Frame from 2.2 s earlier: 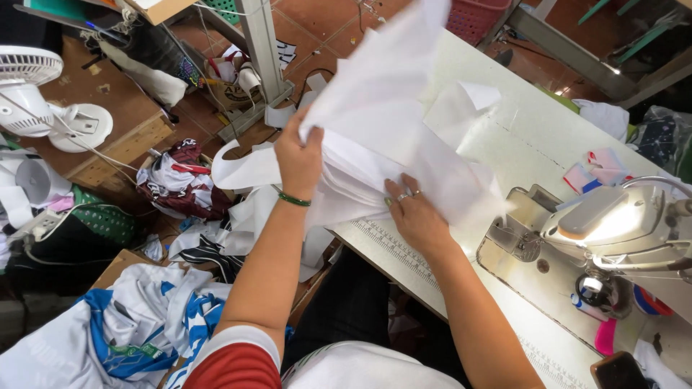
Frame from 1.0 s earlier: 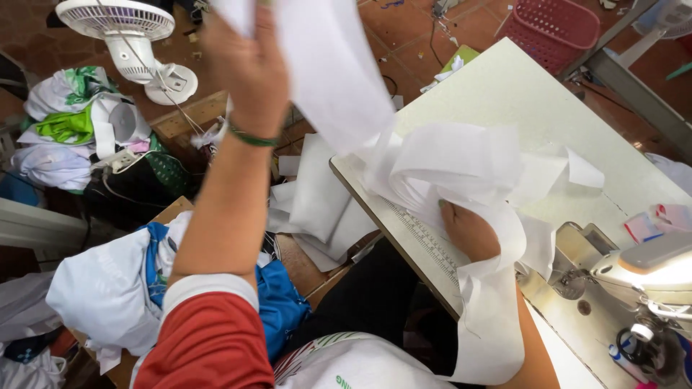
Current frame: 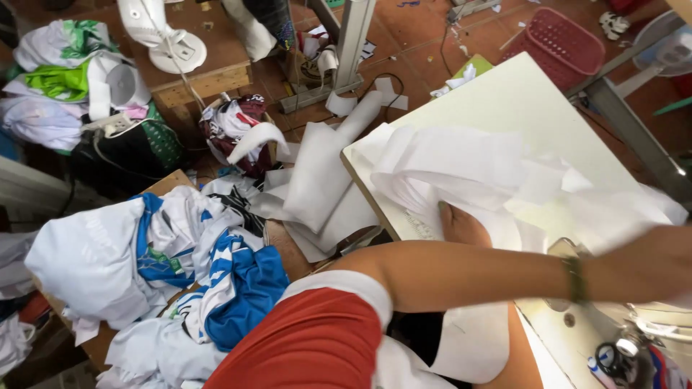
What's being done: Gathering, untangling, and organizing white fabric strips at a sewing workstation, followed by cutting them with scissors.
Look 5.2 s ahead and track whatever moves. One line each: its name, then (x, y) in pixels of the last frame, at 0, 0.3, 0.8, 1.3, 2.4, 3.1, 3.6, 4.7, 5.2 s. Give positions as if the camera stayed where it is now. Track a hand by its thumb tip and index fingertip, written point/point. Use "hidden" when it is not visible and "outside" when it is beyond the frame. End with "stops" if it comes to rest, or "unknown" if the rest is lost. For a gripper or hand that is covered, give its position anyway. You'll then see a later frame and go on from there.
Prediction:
stack of white fabric strips: (449, 178) (447, 184) (441, 174) (434, 164) stops
small bunch of white fabric strips: (476, 157) (452, 154) (448, 147) (436, 198) (416, 229) (411, 236) (431, 262) (430, 260) (435, 265)
right hand: (422, 192)/(425, 169) (432, 199)/(435, 172) (441, 209)/(447, 195) (596, 241)/(545, 192) (501, 190)/(507, 185) (488, 210)/(496, 192) (512, 219)/(518, 207) (488, 275)/(497, 256) (368, 321)/(352, 315)

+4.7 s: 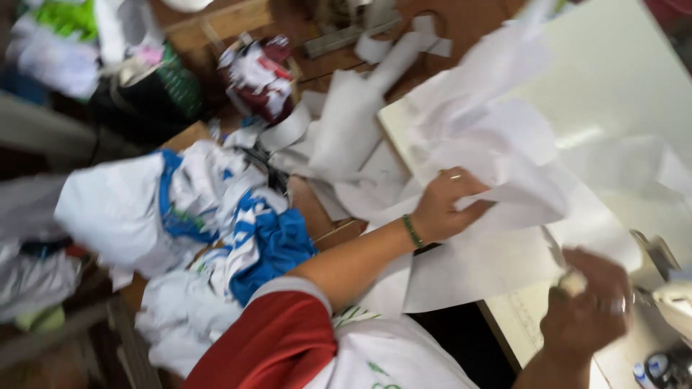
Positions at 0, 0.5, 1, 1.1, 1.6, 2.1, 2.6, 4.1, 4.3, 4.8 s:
small bunch of white fabric strips: (476, 249) (479, 254) (443, 289) (441, 287) (448, 306) (462, 284) (450, 324) (202, 193) (238, 183) (14, 171)
left hand: (491, 202)/(493, 193) (499, 191)/(498, 179) (487, 190)/(480, 184) (488, 191)/(481, 187) (493, 213)/(499, 206) (497, 243)/(512, 250) (445, 242)/(476, 238) outside (145, 40)/outside (326, 163)/(354, 138)
right hand: (546, 276)/(561, 255) (397, 302)/(380, 295) (534, 294)/(536, 294) (527, 304)/(531, 300) (551, 330)/(542, 327) (560, 261)/(554, 262) (539, 295)/(525, 317) (344, 332)/(342, 319) (426, 296)/(416, 291) (450, 257)/(455, 239)

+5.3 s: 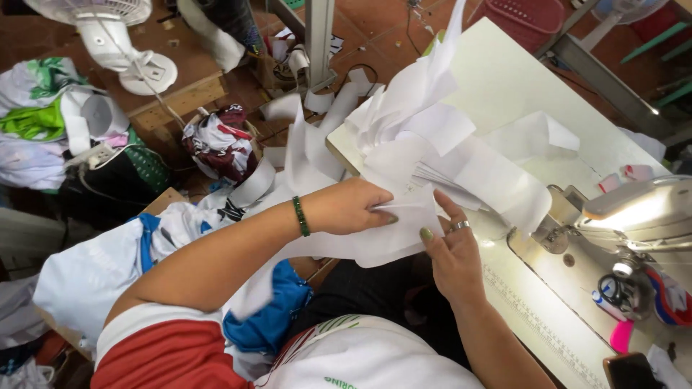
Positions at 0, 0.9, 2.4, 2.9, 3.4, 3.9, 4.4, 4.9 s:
small bunch of white fabric strips: (362, 238) (361, 278) (415, 256) (428, 298) (422, 279) (419, 241) (409, 201) (379, 225)
left hand: (386, 213)/(391, 212) (392, 184)/(379, 165) (359, 255)/(366, 245) (447, 233)/(458, 227) (421, 250)/(457, 247) (428, 247)/(431, 215) (399, 177)/(394, 176) (376, 194)/(380, 199)
right hand: (423, 232)/(435, 197) (452, 307)/(432, 309) (483, 276)/(482, 275) (504, 340)/(494, 349) (489, 261)/(475, 260) (480, 224)/(474, 218) (388, 234)/(392, 202) (441, 218)/(437, 198)

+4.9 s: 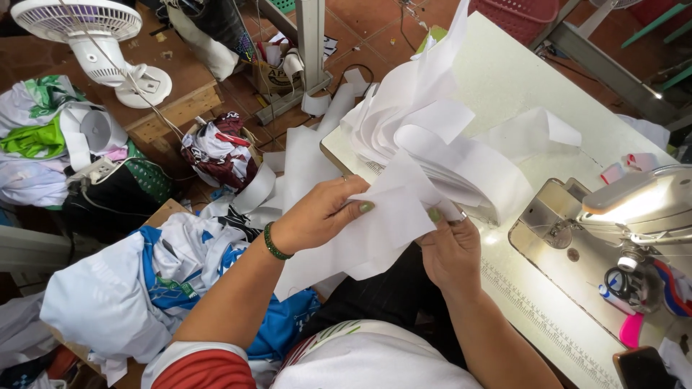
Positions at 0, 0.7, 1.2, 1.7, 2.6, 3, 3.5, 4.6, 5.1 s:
stack of white fabric strips: (427, 138) (427, 138) (427, 138) (427, 138) (427, 138) (427, 138) (424, 146) (457, 159) (485, 137)
small bunch of white fabric strips: (373, 227) (396, 227) (385, 239) (398, 239) (463, 288) (433, 310) (439, 299) (421, 259) (393, 258)
single white fabric strip: (532, 132) (532, 132) (532, 132) (532, 132) (532, 132) (532, 132) (532, 132) (547, 139) (479, 142)
left hand: (367, 197)/(373, 201) (388, 211)/(385, 208) (392, 217)/(395, 216) (405, 225)/(400, 188) (424, 276)/(428, 268) (453, 274)/(464, 255) (423, 204)/(440, 149) (506, 159)/(498, 147) unknown
right hand: (437, 217)/(432, 197) (459, 227)/(438, 199) (427, 228)/(419, 216) (434, 226)/(434, 210) (520, 326)/(517, 280) (544, 327)/(540, 311) (603, 323)/(606, 315) (473, 222)/(470, 219) (481, 211)/(479, 205)

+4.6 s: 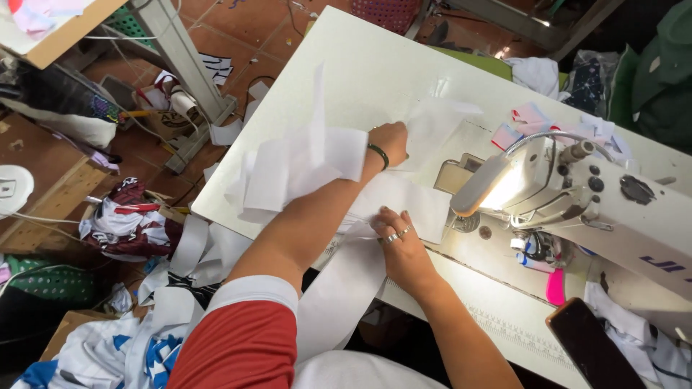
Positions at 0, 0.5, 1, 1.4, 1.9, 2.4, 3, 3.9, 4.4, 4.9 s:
stack of white fabric strips: (335, 184) (362, 146) (375, 136) (372, 125) (355, 128) stops
small bunch of white fabric strips: (341, 292) (318, 295) (315, 293) (321, 289) (277, 386) (252, 334) (235, 315) (266, 286) (258, 296) (258, 294)
single white fabric strip: (435, 121) (350, 164) (109, 287) (280, 234) (235, 235) (198, 324) hidden hidden hidden hidden
right hand: (381, 234)/(378, 232) (391, 216)/(388, 209) (404, 208)/(401, 204) (411, 215)/(409, 207) (354, 343)/(330, 342) (355, 254)/(347, 248) (324, 248)/(312, 243) (351, 246)/(344, 215) (316, 252)/(321, 258) (334, 244)/(332, 244)

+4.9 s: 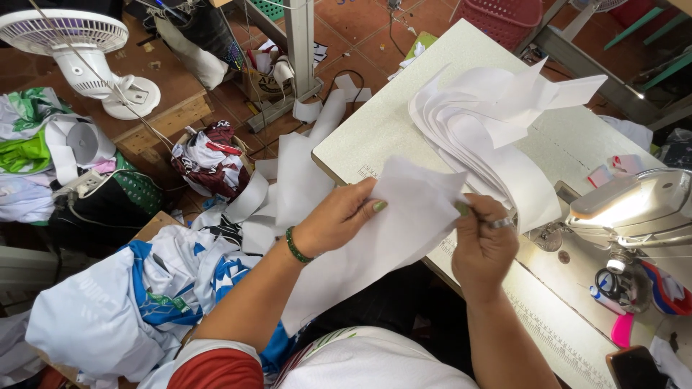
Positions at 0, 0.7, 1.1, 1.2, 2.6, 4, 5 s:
small bunch of white fabric strips: (378, 232) (392, 232) (410, 217) (410, 217) (405, 219) (425, 249) (398, 190)
left hand: (381, 200)/(379, 205) (397, 202)/(402, 195) (395, 204)/(394, 173) (394, 197)/(400, 175) (403, 186)/(405, 190) (324, 208)/(317, 201) (472, 232)/(468, 224)
right hand: (469, 206)/(466, 206) (459, 208)/(456, 202) (461, 202)/(462, 188) (464, 202)/(462, 185) (439, 214)/(443, 202) (577, 288)/(587, 290) (503, 267)/(503, 262)

